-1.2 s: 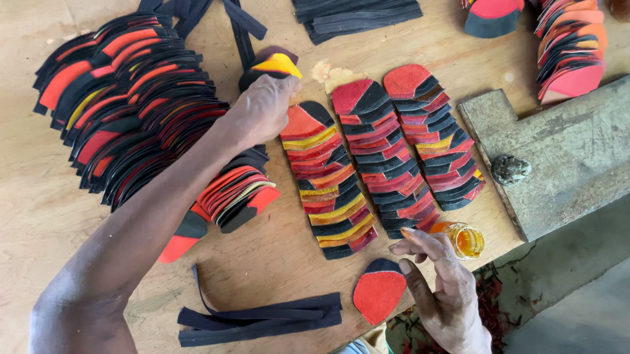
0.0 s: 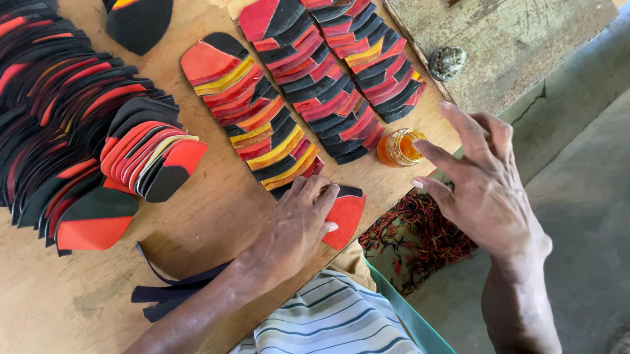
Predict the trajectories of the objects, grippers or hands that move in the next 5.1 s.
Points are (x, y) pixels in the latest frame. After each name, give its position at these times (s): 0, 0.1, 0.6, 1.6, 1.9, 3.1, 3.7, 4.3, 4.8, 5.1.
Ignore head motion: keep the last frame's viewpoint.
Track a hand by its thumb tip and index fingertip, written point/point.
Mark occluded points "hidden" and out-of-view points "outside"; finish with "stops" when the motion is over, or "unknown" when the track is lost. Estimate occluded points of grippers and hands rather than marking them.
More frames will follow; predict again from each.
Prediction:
left hand: (332, 229)/(334, 188) (331, 229)/(335, 187) (326, 223)/(335, 187) (324, 222)/(341, 192) (313, 221)/(337, 189) stops
right hand: (417, 188)/(416, 148) (416, 185)/(414, 146) (420, 184)/(420, 154) (370, 251)/(383, 187) (367, 246)/(370, 187) (355, 273)/(342, 230) (354, 266)/(334, 233) (365, 231)/(366, 195) (361, 228)/(355, 197) (362, 235)/(357, 197)

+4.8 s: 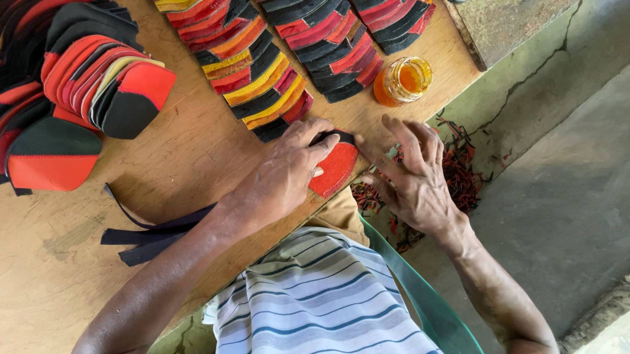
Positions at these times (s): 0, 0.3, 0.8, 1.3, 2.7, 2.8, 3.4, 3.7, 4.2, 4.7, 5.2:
red leather piece with narrow black tip: (334, 163) (332, 163) (332, 164) (333, 163) (324, 149) (297, 112) outside outside outside stops
left hand: (315, 171)/(336, 138) (314, 170)/(335, 137) (312, 169)/(334, 136) (312, 170)/(335, 136) (309, 151)/(323, 111) (286, 111)/(289, 65) outside outside outside (306, 143)/(317, 106) (321, 170)/(332, 127)
right hand: (363, 183)/(359, 147) (364, 190)/(361, 147) (356, 205)/(355, 166) (350, 210)/(341, 185) (376, 147)/(375, 77) (353, 126)/(365, 60) (317, 78)/outside (317, 83)/outside (378, 87)/(404, 10) (426, 118)/(427, 69) (436, 113)/(440, 72)

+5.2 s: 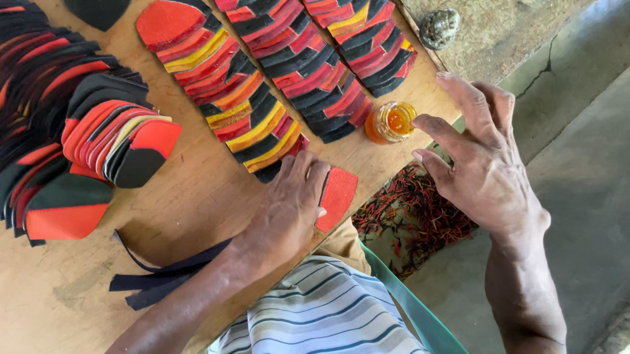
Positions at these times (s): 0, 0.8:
left hand: (318, 211)/(325, 174) (319, 211)/(336, 184)
right hand: (418, 158)/(416, 125) (370, 243)/(370, 180)

